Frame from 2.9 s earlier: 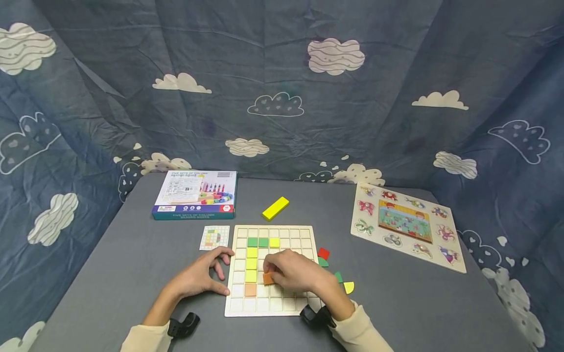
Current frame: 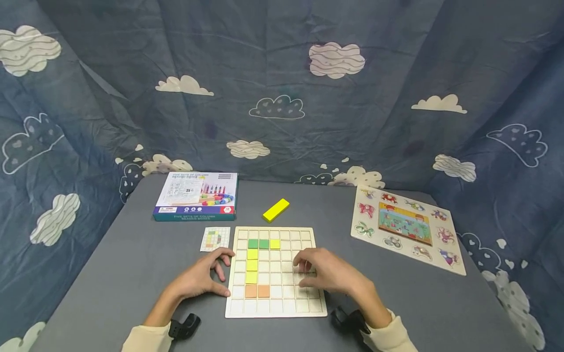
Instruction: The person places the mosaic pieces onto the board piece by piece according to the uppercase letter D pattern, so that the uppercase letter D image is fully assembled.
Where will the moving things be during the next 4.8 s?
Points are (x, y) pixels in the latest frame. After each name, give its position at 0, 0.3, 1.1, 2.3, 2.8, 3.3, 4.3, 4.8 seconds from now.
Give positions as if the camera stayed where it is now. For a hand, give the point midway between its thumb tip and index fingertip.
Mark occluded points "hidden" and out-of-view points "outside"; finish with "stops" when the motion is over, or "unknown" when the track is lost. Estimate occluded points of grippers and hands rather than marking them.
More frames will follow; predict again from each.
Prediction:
yellow quarter-circle tile: (349, 290) (349, 290) (349, 290) (343, 282) (324, 274) (301, 270) (276, 287) (276, 291)
right hand: (304, 275) (316, 269) (348, 281) (351, 278) (330, 271) (306, 266) (285, 280) (284, 289)

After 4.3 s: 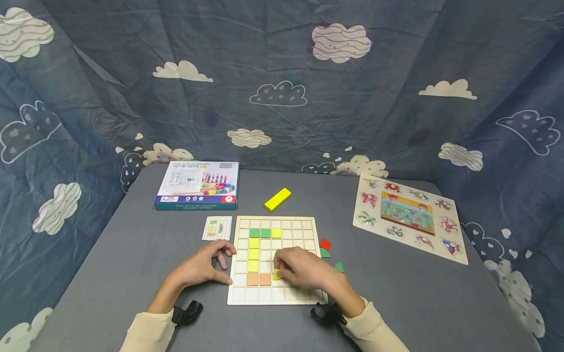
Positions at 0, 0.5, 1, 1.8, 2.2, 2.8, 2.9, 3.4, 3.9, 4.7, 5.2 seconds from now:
green quarter-circle tile: (339, 267) (339, 267) (339, 267) (339, 267) (339, 267) (339, 267) (339, 267) (339, 265) (339, 260) (321, 252) (305, 247)
right hand: (287, 268) (285, 277) (284, 277) (291, 274) (318, 267) (345, 270) (346, 270) (348, 267) (345, 260) (329, 252) (308, 247)

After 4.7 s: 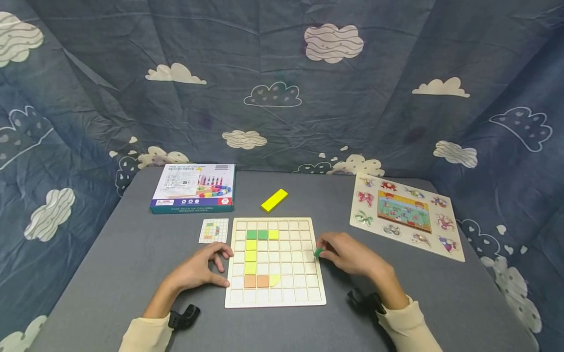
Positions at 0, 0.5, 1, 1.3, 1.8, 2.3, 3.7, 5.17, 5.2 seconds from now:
green quarter-circle tile: (318, 252) (302, 248) (291, 259) (288, 263) stops
right hand: (326, 252) (305, 248) (297, 257) (293, 261) (292, 264) (294, 266) (307, 250) (336, 247) (337, 247)

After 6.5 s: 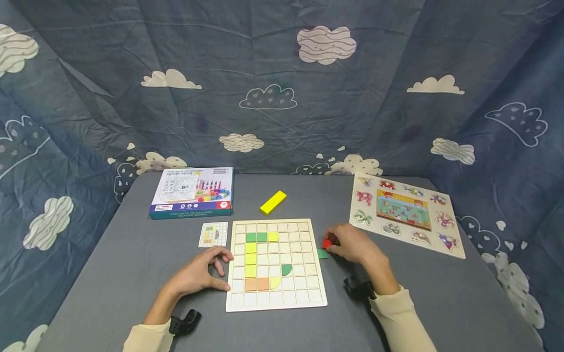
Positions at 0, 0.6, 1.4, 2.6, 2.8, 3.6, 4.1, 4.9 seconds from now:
red square tile: (327, 243) (309, 243) (287, 253) (286, 258) stops
right hand: (334, 244) (315, 245) (294, 253) (295, 254) (300, 250) (330, 254) (331, 252) (327, 248)

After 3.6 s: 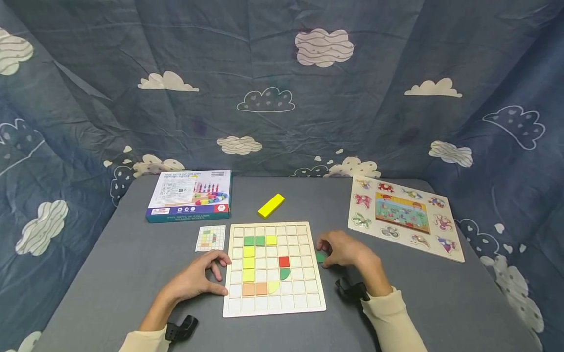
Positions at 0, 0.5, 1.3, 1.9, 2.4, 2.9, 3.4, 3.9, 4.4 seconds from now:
green quarter-circle tile: (321, 257) (320, 256) (319, 249) (310, 242) (290, 243) (284, 248) stops
right hand: (329, 257) (329, 256) (326, 252) (317, 241) (297, 241) (290, 243) (287, 247) stops

